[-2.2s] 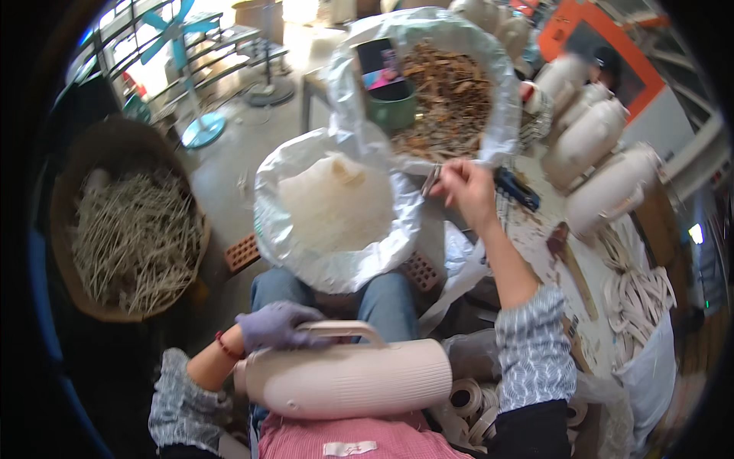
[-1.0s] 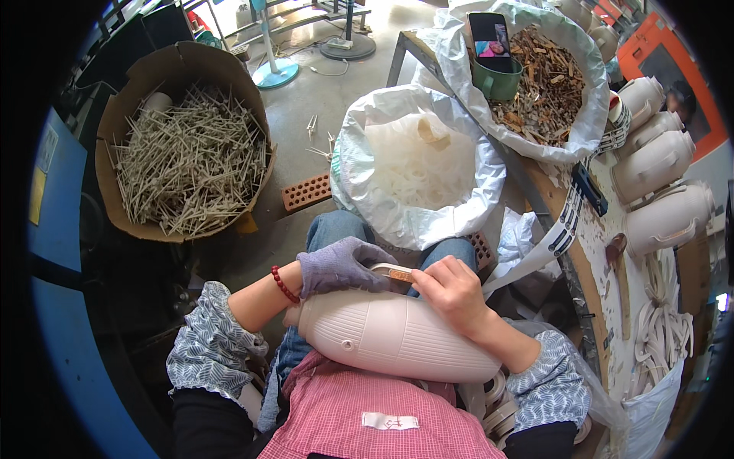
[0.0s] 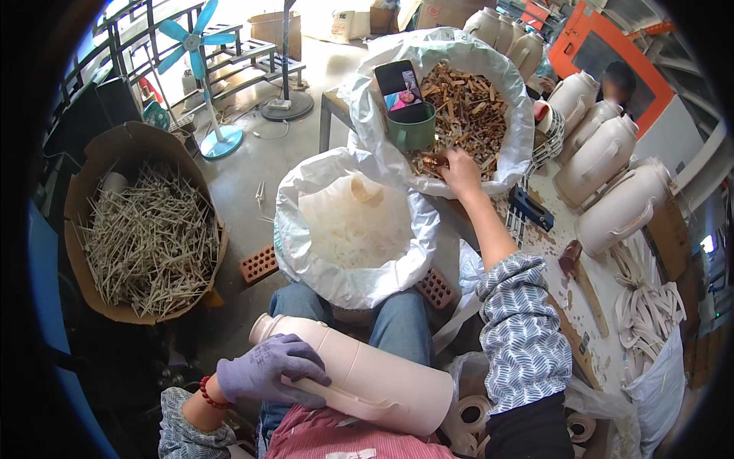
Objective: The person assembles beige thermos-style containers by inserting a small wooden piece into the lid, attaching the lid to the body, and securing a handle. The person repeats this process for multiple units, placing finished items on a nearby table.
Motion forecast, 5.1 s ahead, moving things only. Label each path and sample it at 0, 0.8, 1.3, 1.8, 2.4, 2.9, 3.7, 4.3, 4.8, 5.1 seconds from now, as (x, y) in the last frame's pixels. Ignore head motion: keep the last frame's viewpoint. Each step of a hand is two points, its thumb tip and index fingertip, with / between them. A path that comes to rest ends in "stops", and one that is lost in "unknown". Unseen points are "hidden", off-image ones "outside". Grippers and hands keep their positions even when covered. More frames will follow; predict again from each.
beige thermos body: (356, 376) (338, 376) (330, 369) (334, 369) (454, 376) (376, 330) (293, 305) (314, 317) (347, 357) (371, 342)
copper-brown handle insert: hidden hidden hidden hidden hidden (354, 267) (237, 258) hidden hidden hidden
copper-brown handle insert: (437, 162) (350, 368) (334, 395) (331, 405) hidden hidden hidden hidden (398, 326) (433, 313)
round beige base cap: hidden hidden hidden hidden hidden (462, 413) (408, 390) (410, 314) hidden hidden
left hand: (316, 401)/(324, 383) (331, 370)/(339, 342) (314, 417)/(321, 386) (307, 421)/(323, 396) (379, 320)/(385, 304) (273, 285)/(291, 287) (183, 317)/(202, 313) (239, 309)/(256, 312) (288, 323)/(302, 271) (308, 344)/(290, 319)
right hand: (439, 167)/(438, 161) (354, 374)/(332, 361) (346, 402)/(339, 394) (337, 418)/(330, 403) (472, 354)/(472, 340) (471, 418)/(478, 408) (421, 378)/(408, 368) (414, 375)/(429, 360) (477, 290)/(473, 284) (625, 331)/(636, 319)

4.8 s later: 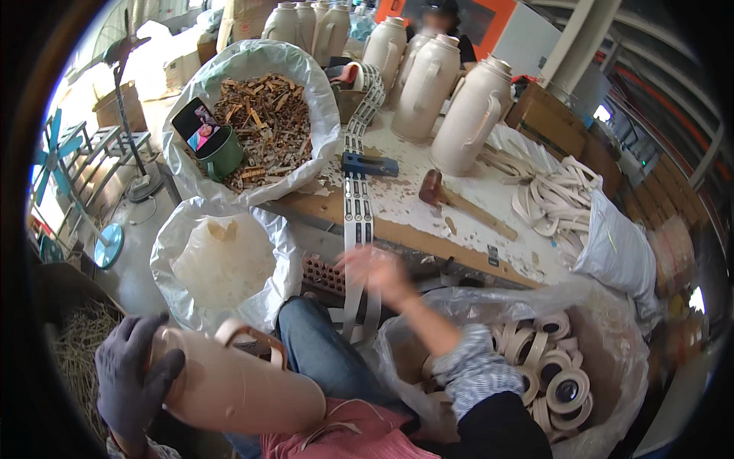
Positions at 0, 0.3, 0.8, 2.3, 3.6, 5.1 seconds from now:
beige thermos body: (235, 384) (239, 362) (305, 426) (214, 426) hidden (485, 119)
copper-brown handle insert: (262, 337) (280, 313) hidden hidden hidden hidden
beige carrying strap handle: hidden (552, 204) (379, 297) (144, 347) hidden hidden
beige thermos body: hidden hidden hidden hidden outside (278, 374)
white sticker backing strip: (358, 224) (358, 224) (358, 224) (358, 224) (383, 242) (364, 225)
left hand: (174, 374)/(161, 327) (190, 385)/(164, 368) (335, 355)/(318, 264) (117, 378)/(141, 358) outside (231, 312)/(225, 295)
right hand: (349, 265)/(344, 262) (544, 225)/(550, 210) (464, 272)/(459, 249) (233, 324)/(216, 303) (404, 196)/(404, 188) (302, 403)/(301, 394)

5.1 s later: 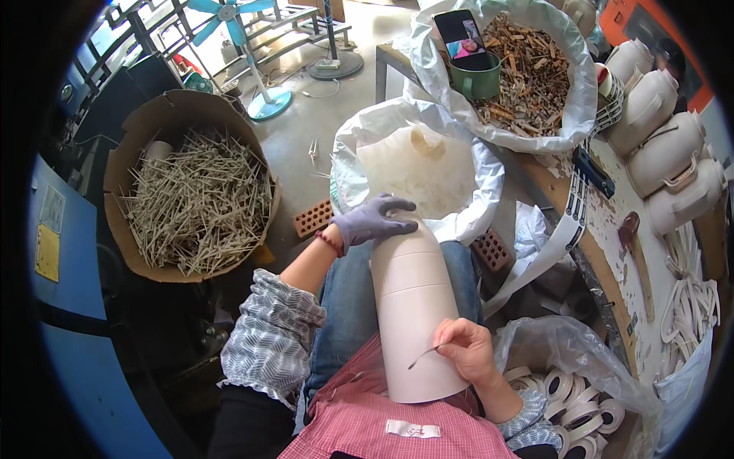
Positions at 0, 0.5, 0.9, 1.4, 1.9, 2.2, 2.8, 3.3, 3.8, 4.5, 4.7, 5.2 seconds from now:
beige thermos body: (415, 308) (390, 287) (388, 293) (402, 298) (406, 307) (273, 253) (240, 256) (166, 178) (361, 246) (382, 259) (399, 260) (424, 264)
small black label sticker: (423, 356) (388, 288) (386, 284) (406, 285) (389, 324) hidden hidden hidden hidden hidden hidden hidden
translucent sealing ring: hidden hidden hidden hidden hidden hidden hidden hidden (445, 193) (535, 202) (392, 106) (484, 240)
left hand: (411, 227)/(410, 208) (372, 252)/(376, 205) (376, 280)/(375, 213) (381, 285)/(394, 213) (338, 269)/(332, 202) (200, 274)/(173, 201) (183, 259)/(177, 265) (156, 190)/(122, 174) (368, 306)/(357, 283) (387, 324)/(394, 293) (399, 320)/(409, 289) (437, 297)/(460, 247)
right hand: (433, 352)/(440, 344) (406, 278)/(409, 275) (405, 275)/(409, 273) (406, 285)/(429, 229) (408, 252)/(395, 244) (340, 298)/(341, 265) (425, 201)/(423, 191) (479, 200)/(473, 192) (444, 195)/(443, 194) (512, 191)/(498, 175) (396, 134)/(405, 119) (506, 265)/(496, 249)

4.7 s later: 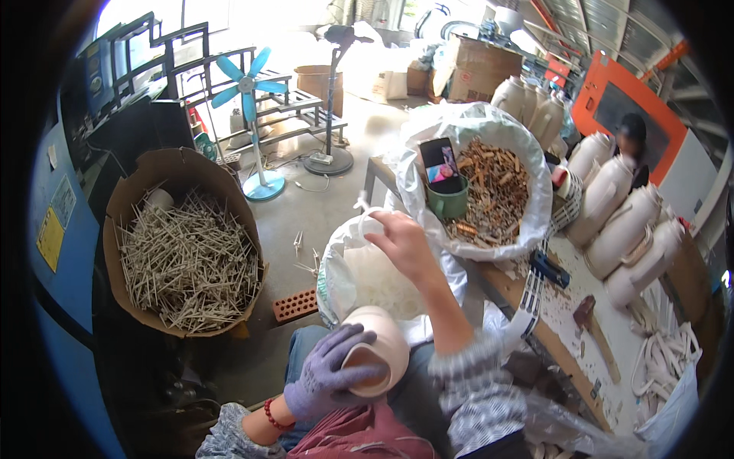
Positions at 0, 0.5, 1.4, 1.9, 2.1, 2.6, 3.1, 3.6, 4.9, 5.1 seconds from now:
beige thermos body: (373, 348) (392, 351) (405, 344) (401, 352) (400, 337) (369, 411) (378, 422) (371, 427) (364, 401) (362, 399)
translucent sealing ring: (373, 225) (439, 333) (435, 332) hidden hidden hidden hidden hidden hidden hidden
copper-brown handle insert: hidden hidden hidden hidden hidden (469, 228) (442, 286) (357, 379) hidden hidden
copper-brown handle insert: hidden hidden hidden hidden hidden hidden hidden hidden (367, 398) (362, 414)
left hand: (371, 394)/(380, 369) (402, 377)/(419, 339) (416, 364)/(424, 345) (423, 375)/(432, 359) (396, 363)/(397, 340) (316, 394)/(324, 357) (364, 388)/(370, 374) (357, 390)/(364, 378) (338, 432)/(355, 413) (341, 438)/(353, 421)
right hand: (374, 249)/(382, 236) (457, 351)/(448, 340) (455, 359)/(446, 350) (445, 358)/(444, 357) (462, 318)/(456, 321) (472, 227)/(470, 224) (442, 292)/(441, 282) (370, 386)/(365, 374) (364, 404)/(360, 395) (369, 418)/(366, 408)

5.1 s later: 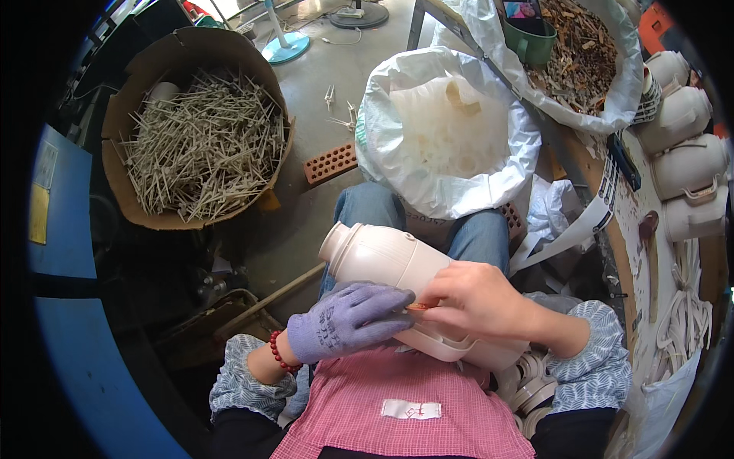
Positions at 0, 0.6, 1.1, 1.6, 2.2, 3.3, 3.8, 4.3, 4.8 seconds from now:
beige thermos body: (419, 287) (423, 288) (481, 320) (457, 268) (401, 189) (404, 254) (464, 294) (514, 324) (513, 378)
copper-brown handle insert: hidden hidden hidden (473, 196) (354, 125) hidden hidden hidden hidden
copper-brown handle insert: (417, 308) (415, 332) hidden hidden hidden hidden hidden (542, 275) (519, 271)
round beige base cap: hidden hidden hidden (555, 376) (440, 354) hidden hidden hidden hidden
beige carrying strap handle: hidden hidden hidden hidden hidden hidden hidden (690, 325) (597, 269)
left hand: (387, 340)/(406, 320) (381, 342)/(404, 317) (410, 272)/(413, 236) (382, 186)/(395, 182) (263, 187)/(287, 187) (306, 295)/(315, 272) (427, 275)/(424, 213) (499, 427)/(525, 411) (561, 329)/(568, 310)
right hand: (426, 314)/(423, 300) (421, 351)/(419, 327) (512, 307)/(518, 284) (551, 366)/(560, 364) (456, 359)/(444, 336) (486, 235)/(468, 234) (660, 295)/(670, 293) (671, 343)/(681, 336) (617, 309)/(622, 258)

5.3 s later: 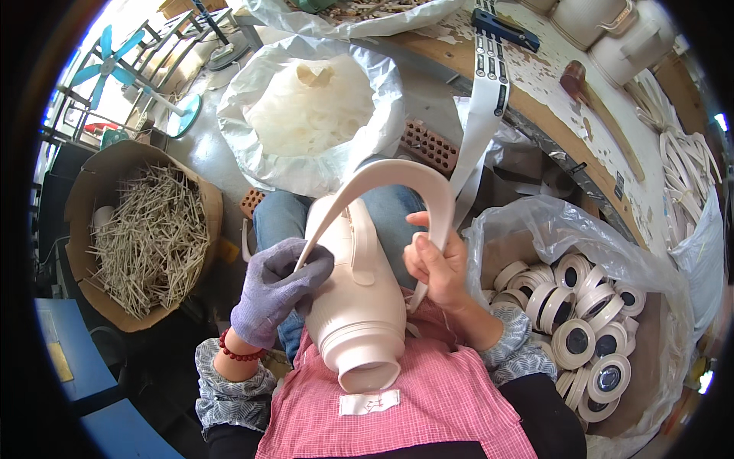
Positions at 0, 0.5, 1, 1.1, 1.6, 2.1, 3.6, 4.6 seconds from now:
beige thermos body: (353, 293) (347, 294) (346, 302) (352, 301) (359, 308) (314, 295) hidden hidden
beige carrying strap handle: (390, 172) (376, 172) (272, 172) (281, 184) (314, 172) (253, 141) hidden hidden
white sticker backing strip: (491, 90) (491, 90) (491, 90) (491, 90) (491, 90) (491, 90) (514, 119) (466, 123)
left hand: (328, 266)/(327, 262) (338, 267)/(338, 261) (279, 276)/(298, 270) (286, 284)/(297, 286) (297, 274)/(306, 280) (240, 244)/(259, 236) (248, 362)/(241, 358) (274, 351)/(270, 349)
right hand: (420, 237)/(405, 214) (419, 227)/(391, 216) (332, 245)/(310, 228) (358, 256)/(317, 237) (368, 246)/(348, 221) (316, 206)/(291, 194) (541, 90)/(542, 81) (511, 116)/(512, 113)

